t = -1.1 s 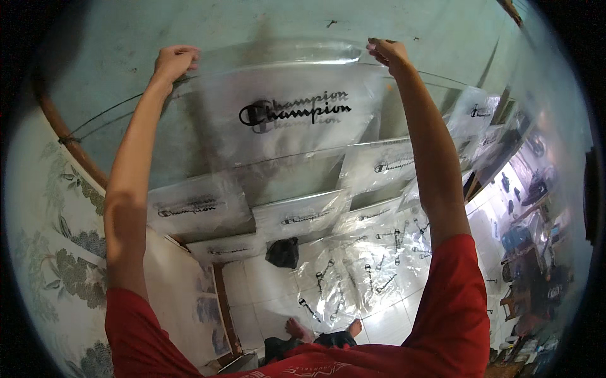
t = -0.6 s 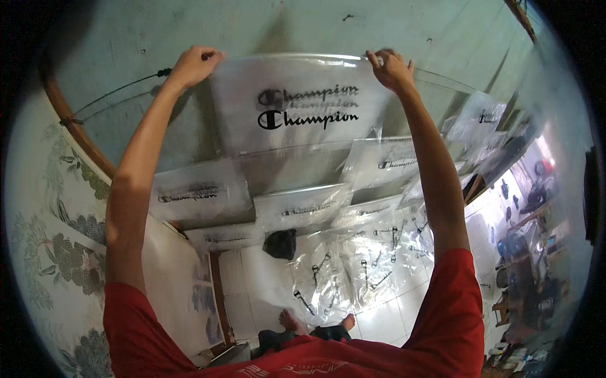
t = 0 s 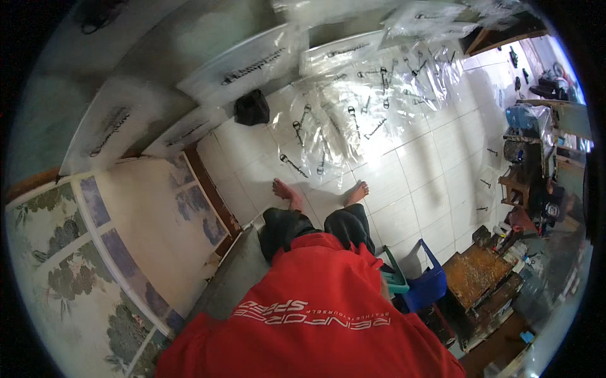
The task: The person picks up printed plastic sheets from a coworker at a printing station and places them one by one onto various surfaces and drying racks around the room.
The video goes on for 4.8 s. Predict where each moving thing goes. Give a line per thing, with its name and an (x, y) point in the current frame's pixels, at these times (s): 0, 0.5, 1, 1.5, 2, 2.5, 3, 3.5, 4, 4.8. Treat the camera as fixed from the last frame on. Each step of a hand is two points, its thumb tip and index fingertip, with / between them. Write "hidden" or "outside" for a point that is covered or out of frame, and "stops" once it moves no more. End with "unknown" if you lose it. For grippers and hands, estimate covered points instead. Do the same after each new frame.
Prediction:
clear plastic sheet with black Champion logo: hidden hidden hidden (548, 148) (548, 148) (552, 144) (563, 122) (563, 126) (570, 155) (561, 131)
left hand: (258, 258)/(256, 262) (317, 181)/(316, 183) (396, 201)/(392, 207) (512, 122)/(510, 126) (534, 145)/(532, 145) (547, 140)/(546, 138) (563, 103)/(565, 105) (557, 98)/(557, 99) (571, 152)/(572, 156) (562, 172)/(560, 174)
right hand: (375, 266)/(371, 273) (428, 247)/(421, 247) (453, 247)/(447, 249) (490, 216)/(484, 216) (527, 201)/(522, 200) (542, 163)/(540, 162) (562, 122)/(561, 121) (566, 150)/(565, 150) (567, 155)/(567, 160) (562, 113)/(560, 116)

